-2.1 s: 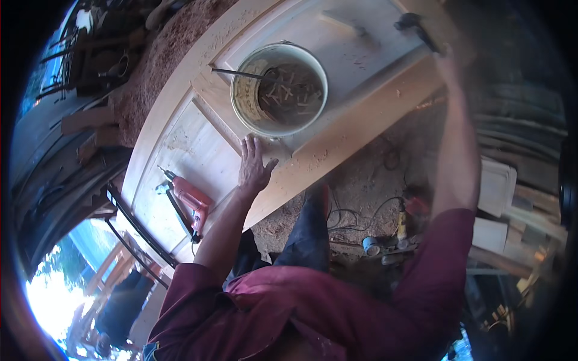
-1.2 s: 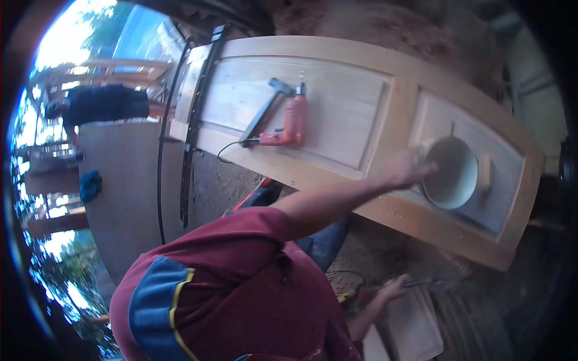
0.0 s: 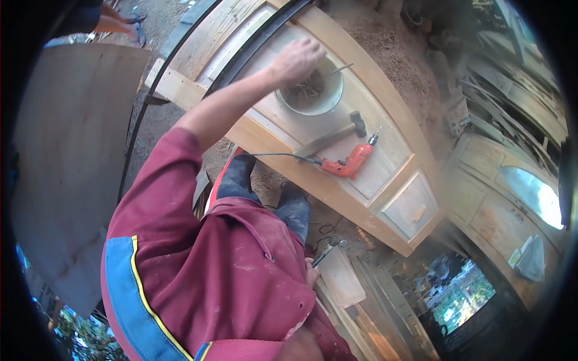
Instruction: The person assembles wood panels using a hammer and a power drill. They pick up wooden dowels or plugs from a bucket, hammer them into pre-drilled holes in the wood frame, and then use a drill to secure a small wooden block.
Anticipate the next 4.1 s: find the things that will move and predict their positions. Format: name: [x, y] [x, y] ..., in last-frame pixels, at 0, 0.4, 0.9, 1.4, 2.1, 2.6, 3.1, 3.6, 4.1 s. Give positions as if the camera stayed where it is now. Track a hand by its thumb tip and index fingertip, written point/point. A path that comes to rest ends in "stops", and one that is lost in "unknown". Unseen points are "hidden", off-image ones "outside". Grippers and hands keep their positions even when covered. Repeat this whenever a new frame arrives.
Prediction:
claw hammer: [325, 253] [312, 241] [321, 233] [331, 226] [333, 235] [321, 246] [315, 237] [318, 239] [322, 230]
left hand: [313, 61]/[323, 51] [287, 81]/[283, 75] [271, 77]/[268, 76] [287, 89]/[287, 88] [294, 77]/[286, 74] [298, 74]/[293, 71] [295, 77]/[296, 76] [290, 82]/[288, 82] [308, 82]/[303, 87]
right hand: [306, 258]/[306, 259] [294, 241]/[295, 243] [321, 189]/[322, 191] [322, 208]/[322, 211] [319, 245]/[319, 247] [305, 253]/[304, 255] [301, 245]/[300, 248] [305, 245]/[304, 248] [309, 240]/[307, 242]

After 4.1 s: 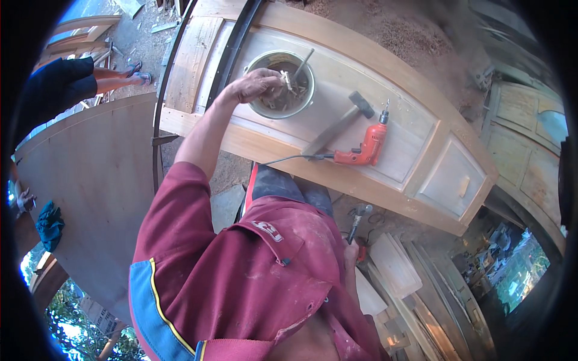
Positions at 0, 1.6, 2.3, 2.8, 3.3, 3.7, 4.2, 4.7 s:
claw hammer: [355, 225] [319, 67] [325, 57] [321, 54] [317, 47] [320, 46] [305, 47] [277, 58]
handful of wooden dowels: [285, 81] [282, 89] [276, 88] [278, 89] [282, 84] [284, 88] [259, 86] [272, 110]
left hand: [283, 82]/[282, 88] [284, 94]/[279, 89] [272, 77]/[287, 79] [275, 77]/[291, 75] [280, 86]/[288, 79] [279, 88]/[282, 80] [258, 86]/[279, 86] [275, 109]/[278, 121]
right hand: [343, 237]/[341, 240] [285, 98]/[296, 93] [297, 80]/[306, 73] [297, 75]/[301, 76] [296, 78]/[296, 75] [295, 82]/[297, 77] [284, 85]/[291, 81] [270, 101]/[274, 97]

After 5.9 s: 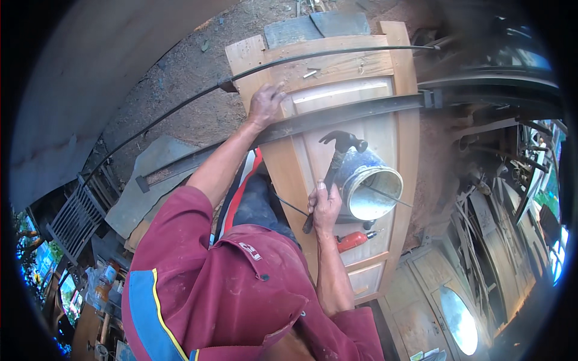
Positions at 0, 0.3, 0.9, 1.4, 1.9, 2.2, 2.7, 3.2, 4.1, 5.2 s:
claw hammer: [334, 165] [317, 163] [314, 175] [312, 165] [302, 156] [299, 180] [314, 193] [297, 223] [302, 234] [317, 238]
left hand: [285, 95]/[282, 87] [264, 86]/[260, 82] [264, 81]/[262, 76] [268, 85]/[267, 81] [267, 85]/[266, 83] [280, 103]/[278, 104] [267, 152]/[267, 145] [333, 191]/[348, 176] [354, 177]/[353, 179] [371, 193]/[373, 190]
right hand: [321, 184]/[318, 188] [305, 182]/[304, 182] [301, 195]/[302, 192] [303, 188]/[306, 182] [296, 182]/[304, 173] [295, 200]/[302, 190] [306, 213]/[311, 203] [291, 241]/[299, 232] [290, 246]/[296, 241] [305, 250]/[313, 244]

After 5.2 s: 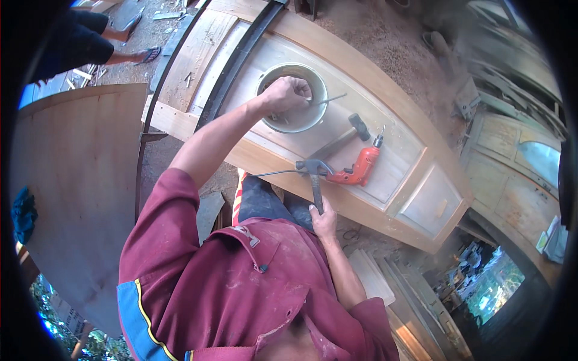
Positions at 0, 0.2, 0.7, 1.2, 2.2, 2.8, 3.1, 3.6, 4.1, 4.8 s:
claw hammer: [316, 186] [309, 184] [256, 161] [240, 145] [186, 115] [192, 109] [193, 107] [193, 109] stops
wooden dowel: [308, 98] [272, 93] [176, 116] stops
left hand: [303, 103]/[305, 99] [271, 98]/[273, 94] [177, 116]/[176, 116] [177, 114]/[176, 114] [180, 114]/[177, 114] [181, 113]/[179, 114] [180, 127]/[174, 124] [184, 130]/[190, 132] stops
right hand: [312, 206]/[319, 194] [309, 205]/[315, 193] [265, 183]/[268, 170] [246, 166]/[249, 152] [204, 124]/[193, 112] [209, 119]/[196, 107] stops

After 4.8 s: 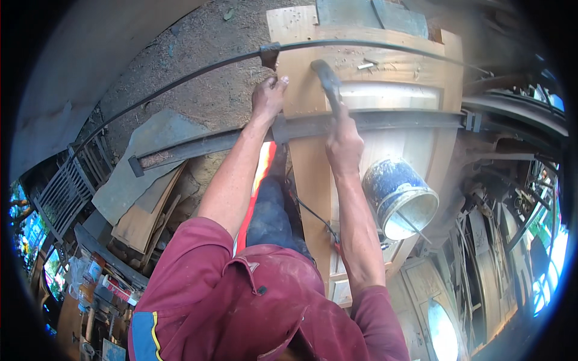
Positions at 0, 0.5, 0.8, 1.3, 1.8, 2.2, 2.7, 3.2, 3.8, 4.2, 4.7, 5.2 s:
claw hammer: [331, 88] [331, 200] [316, 222] [330, 217] [321, 212] [317, 215] [319, 208] [374, 188] outside outside [354, 41] [350, 43]
pale wooden dowel: [366, 66] [366, 66] [360, 66] [393, 81] hidden hidden hidden hidden hidden hidden hidden hidden
thin brown wooden dowel: [371, 61] [371, 61] [371, 61] [371, 61] [371, 61] [364, 59] [399, 68] [304, 34] [305, 39] [307, 40] [309, 42] [310, 43]
left hand: [284, 78]/[283, 83] [348, 82]/[339, 73] [356, 66]/[350, 61] [373, 76]/[374, 75] [275, 99]/[279, 87] [362, 63]/[363, 59] [385, 66]/[389, 62] [301, 36]/[299, 35] [299, 46]/[301, 42] [298, 49]/[302, 46] stops
right hand: [334, 122]/[346, 101] [324, 221]/[332, 211] [309, 241]/[316, 232] [321, 237]/[328, 228] [312, 234]/[319, 223] [307, 238]/[315, 227] [310, 233]/[319, 222] [364, 221]/[378, 198] [421, 30]/[421, 9] [377, 8]/outside [372, 34]/[373, 22] [364, 31]/[366, 23]

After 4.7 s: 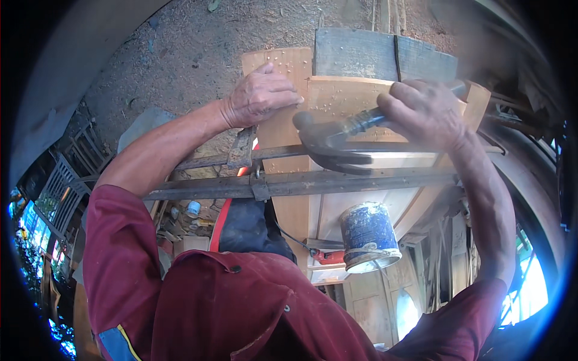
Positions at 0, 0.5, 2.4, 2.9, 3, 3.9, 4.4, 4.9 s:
claw hammer: [357, 126] [351, 123] [344, 102] [351, 106] [360, 125] [491, 226] [334, 311] [280, 283]
left hand: [285, 106]/[298, 101] [288, 107]/[298, 100] [290, 57]/[282, 47] [294, 58]/[284, 49] [295, 57]/[284, 50] [286, 54]/[283, 47] [365, 84]/[375, 68] [372, 232]/[377, 227]
right hand: [382, 118]/[391, 102] [374, 107]/[381, 96] [364, 99]/[370, 87] [368, 95]/[376, 84] [370, 106]/[376, 92] [465, 254]/[475, 244] [322, 308]/[318, 311] [270, 286]/[267, 288]

